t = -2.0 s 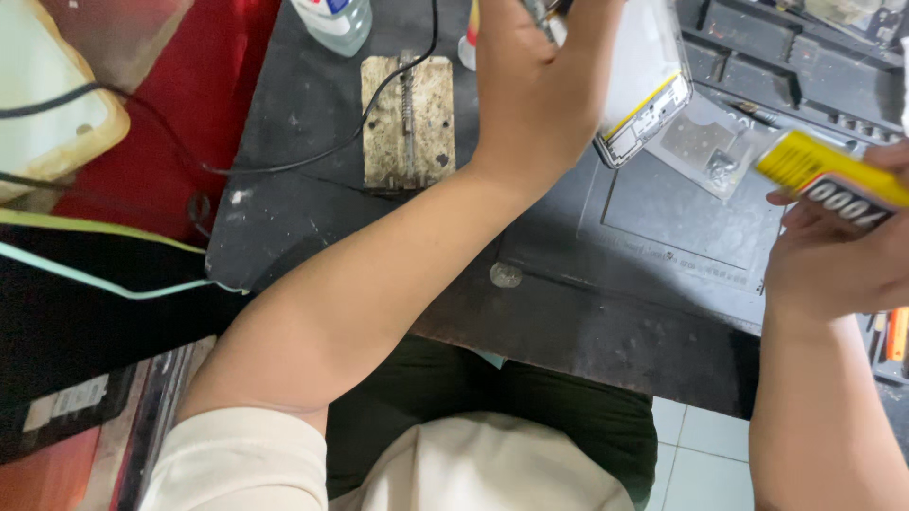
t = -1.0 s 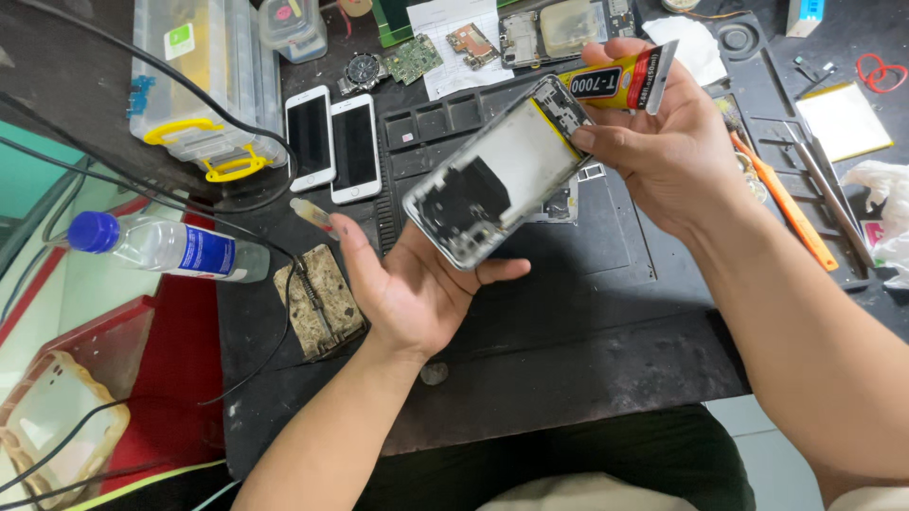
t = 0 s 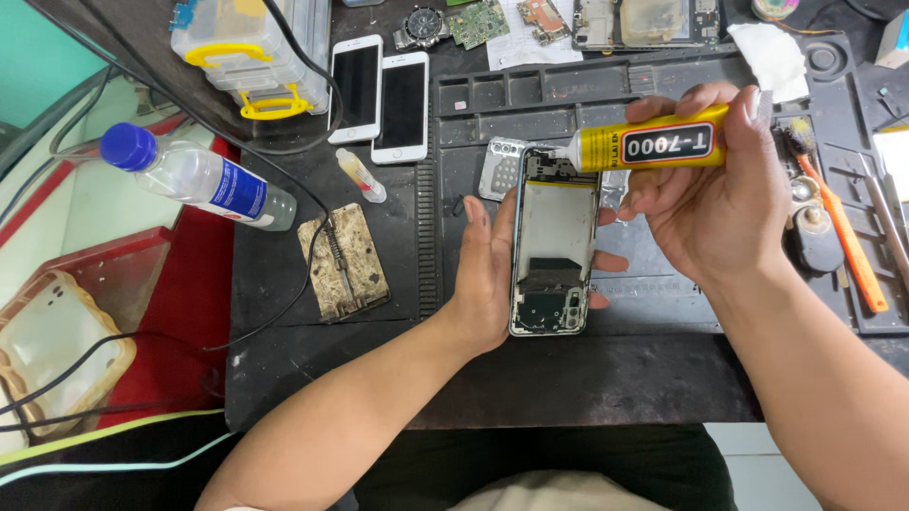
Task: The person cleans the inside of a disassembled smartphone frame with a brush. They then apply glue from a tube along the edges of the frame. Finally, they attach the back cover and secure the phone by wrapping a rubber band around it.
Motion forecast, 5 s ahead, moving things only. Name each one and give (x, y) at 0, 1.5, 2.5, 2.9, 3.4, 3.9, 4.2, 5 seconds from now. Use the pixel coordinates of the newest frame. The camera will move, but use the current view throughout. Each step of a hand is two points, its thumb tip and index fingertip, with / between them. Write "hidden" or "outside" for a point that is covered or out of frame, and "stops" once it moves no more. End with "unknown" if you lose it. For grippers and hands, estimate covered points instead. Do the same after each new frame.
smartphone frame: (554, 244) (556, 244) (549, 237) (545, 235) (544, 233) stops
yellow T-7000 glue tube: (665, 143) (655, 147) (662, 145) (665, 142) (672, 139) (674, 136) (677, 135) (681, 132)
left hand: (471, 207)/(579, 186) (475, 210)/(582, 196) (461, 207)/(571, 185) (457, 205)/(568, 180) (452, 203)/(562, 173) (450, 203)/(561, 173) stops
right hand: (748, 108)/(690, 121) (720, 118)/(675, 131) (724, 118)/(687, 127) (729, 116)/(689, 127) (737, 113)/(697, 123) (741, 108)/(701, 121) (742, 106)/(703, 121) (747, 104)/(709, 119)

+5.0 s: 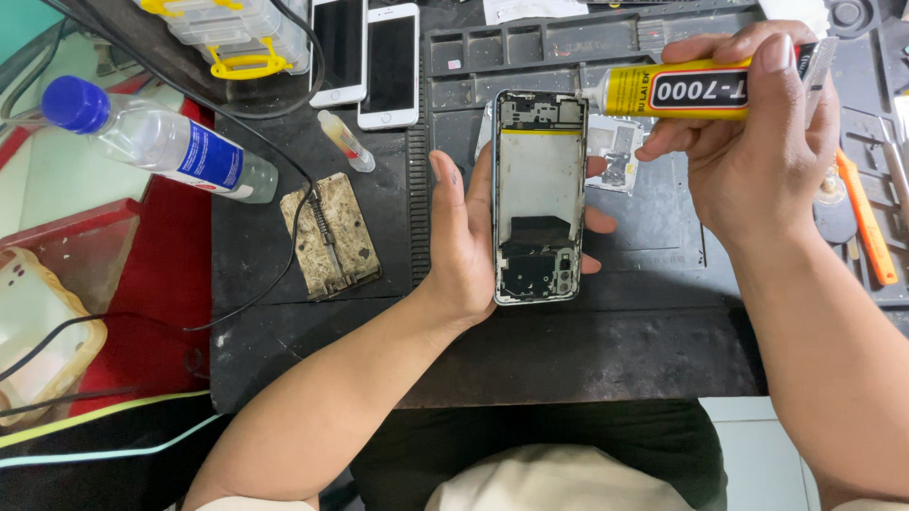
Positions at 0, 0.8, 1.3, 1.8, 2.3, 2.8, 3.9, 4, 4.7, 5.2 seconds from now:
smartphone frame: (540, 199) (537, 196) (531, 191) (524, 185) (509, 174) (499, 168) (475, 157) (473, 155) (468, 143) (472, 135)
yellow T-7000 glue tube: (699, 89) (703, 91) (668, 137) (601, 158) (596, 172) (591, 179) (585, 200) (585, 202) (571, 215) (565, 223)
left hand: (439, 166)/(559, 132) (437, 163)/(553, 133) (439, 159)/(543, 129) (448, 162)/(531, 127) (443, 160)/(526, 117) (439, 156)/(520, 125) (405, 150)/(502, 97) (402, 147)/(503, 99) (402, 147)/(490, 83) (417, 146)/(471, 81)
right hand: (777, 55)/(730, 75) (779, 53)/(734, 77) (691, 144)/(671, 121) (604, 203)/(603, 177) (604, 221)/(602, 189) (601, 227)/(598, 198) (594, 250)/(592, 225) (594, 252)/(591, 229) (581, 262)/(579, 239) (578, 275)/(575, 251)

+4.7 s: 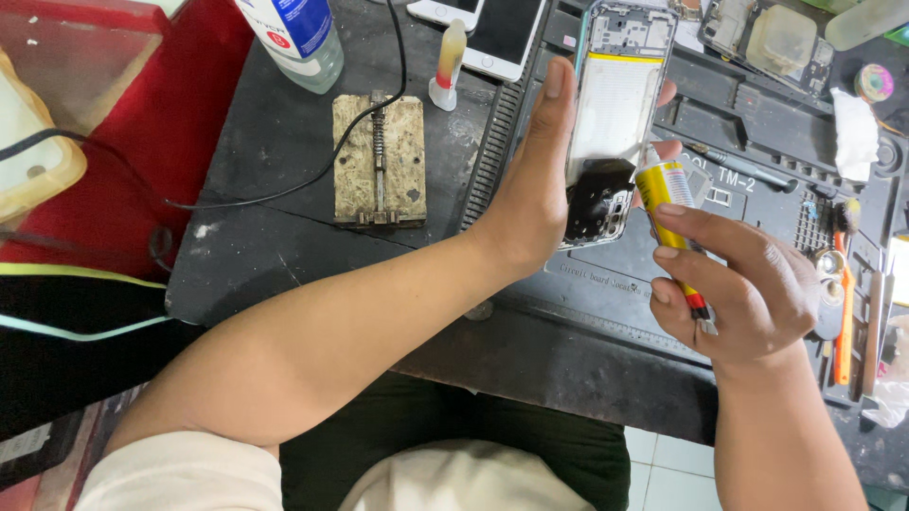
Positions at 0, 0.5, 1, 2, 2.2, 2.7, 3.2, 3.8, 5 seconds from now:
smartphone frame: (614, 125) (610, 118) (605, 107) (588, 86) (587, 84) (585, 76) (587, 75) (626, 89) (591, 254)
yellow T-7000 glue tube: (676, 237) (672, 243) (665, 247) (653, 261) (652, 262) (650, 267) (646, 270) (815, 233) (714, 115)
left hand: (565, 98)/(650, 74) (560, 104)/(624, 63) (535, 62)/(646, 47) (513, 41)/(627, 18) (512, 42)/(626, 15) (530, 52)/outside (524, 81)/(574, 4) (580, 101)/(639, 26) (704, 220)/(664, 143)
right hand: (670, 286)/(672, 263) (667, 297)/(668, 273) (661, 305)/(662, 278) (657, 318)/(651, 289) (656, 320)/(652, 289) (653, 324)/(647, 293) (648, 328)/(642, 297) (896, 235)/(859, 225) (672, 192)/(792, 71)

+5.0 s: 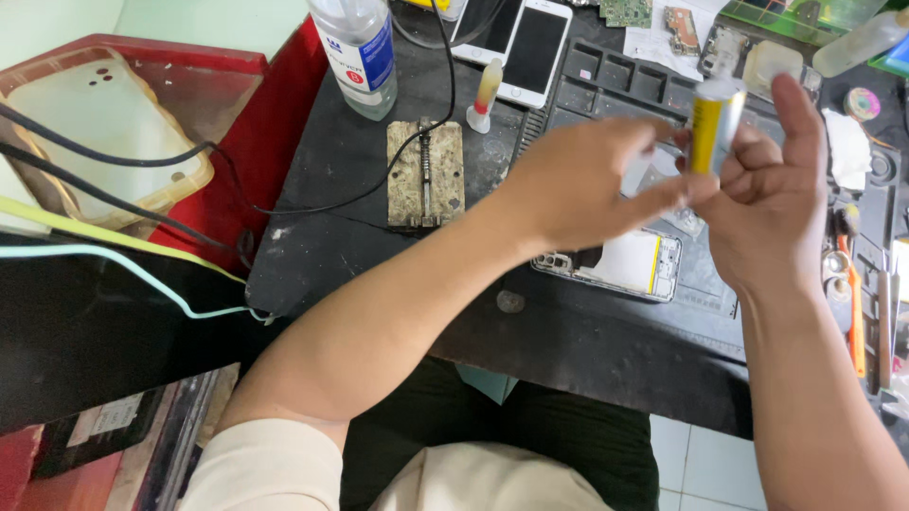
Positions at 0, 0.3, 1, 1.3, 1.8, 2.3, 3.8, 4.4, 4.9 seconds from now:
yellow T-7000 glue tube: (713, 128) (580, 63) (674, 171) (683, 194) (674, 201) (672, 201) (663, 166) outside outside
small black glue cap: hidden (569, 169) (804, 89) (797, 119) (776, 128) (762, 129) hidden hidden hidden
left hand: (704, 200)/(670, 151) (613, 45)/(587, 59) (686, 153)/(725, 118) (696, 177)/(729, 151) (692, 183)/(726, 153) (690, 177)/(723, 151) (649, 199)/(711, 93) (688, 155)/(696, 144) (663, 129)/(701, 99)
right hand: (681, 194)/(776, 89) (638, 104)/(653, 67) (792, 102)/(793, 97) (795, 123)/(795, 132) (778, 130)/(783, 138) (764, 131)/(774, 138) (707, 151)/(690, 195) outside/(903, 232) (622, 307)/(632, 190)

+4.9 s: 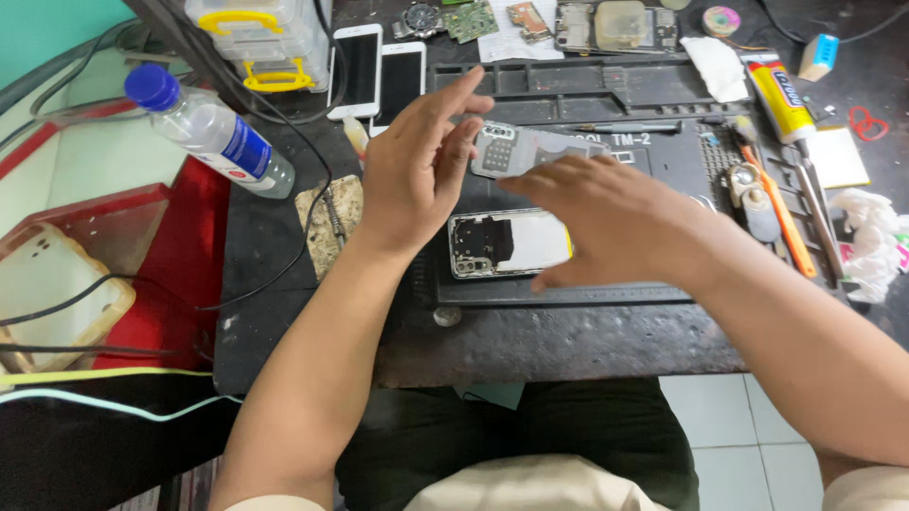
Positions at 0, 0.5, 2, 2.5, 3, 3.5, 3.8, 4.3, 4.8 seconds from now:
smartphone frame: (520, 243) (519, 242) (454, 137) (475, 145) (490, 167) (495, 174) (501, 176) (510, 160) (516, 146)
blue phone back cover with grey inside: (537, 153) (537, 153) (548, 147) (595, 107) (522, 132) (512, 139) stops
left hand: (474, 136)/(485, 103) (459, 124)/(489, 116) (363, 135)/(424, 94) (385, 142)/(469, 103) (425, 161)/(511, 122) (426, 163)/(503, 122) (427, 166)/(506, 123) (429, 167)/(512, 124) (434, 158)/(508, 120)
right hand: (544, 291)/(513, 184) (540, 289)/(511, 181) (551, 185)/(566, 95) (622, 123)/(613, 96) (529, 192)/(527, 143) (517, 201)/(512, 156) (517, 205)/(509, 158) (516, 207)/(506, 163) (513, 198)/(508, 161)

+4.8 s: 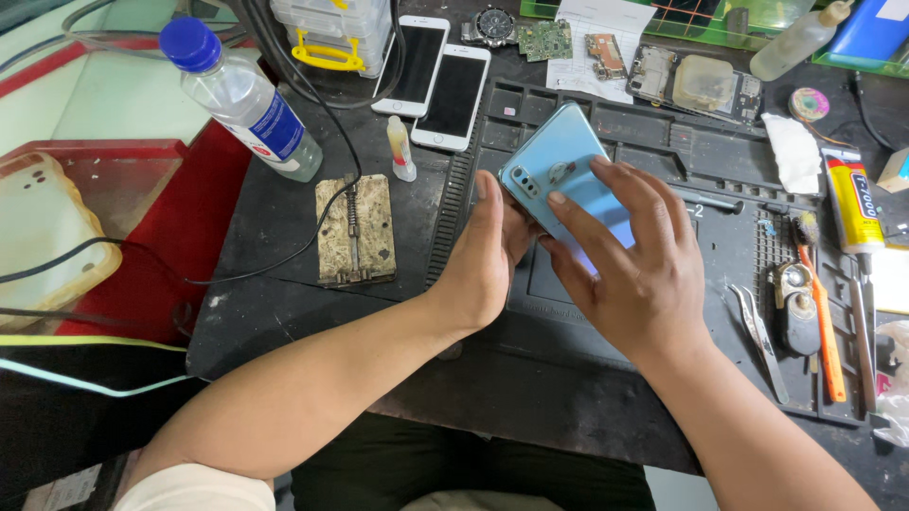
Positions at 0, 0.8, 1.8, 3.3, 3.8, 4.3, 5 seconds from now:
smartphone frame: (574, 194) (575, 188) (561, 200) (596, 205) (601, 253) (633, 245) (611, 255)
blue phone back cover with grey inside: (574, 189) (575, 185) (561, 200) (595, 206) (601, 255) (633, 247) (626, 266)
left hand: (481, 186)/(569, 160) (487, 162)/(544, 172) (514, 141)/(553, 175) (548, 192)/(560, 181) (586, 242)/(609, 220) (576, 233)/(607, 206) (622, 259)/(629, 235)
right hand: (554, 246)/(560, 208) (544, 245)/(546, 208) (567, 232)/(537, 222) (635, 214)/(644, 211) (614, 259)/(658, 267) (618, 248)/(643, 238) (602, 268)/(618, 253)

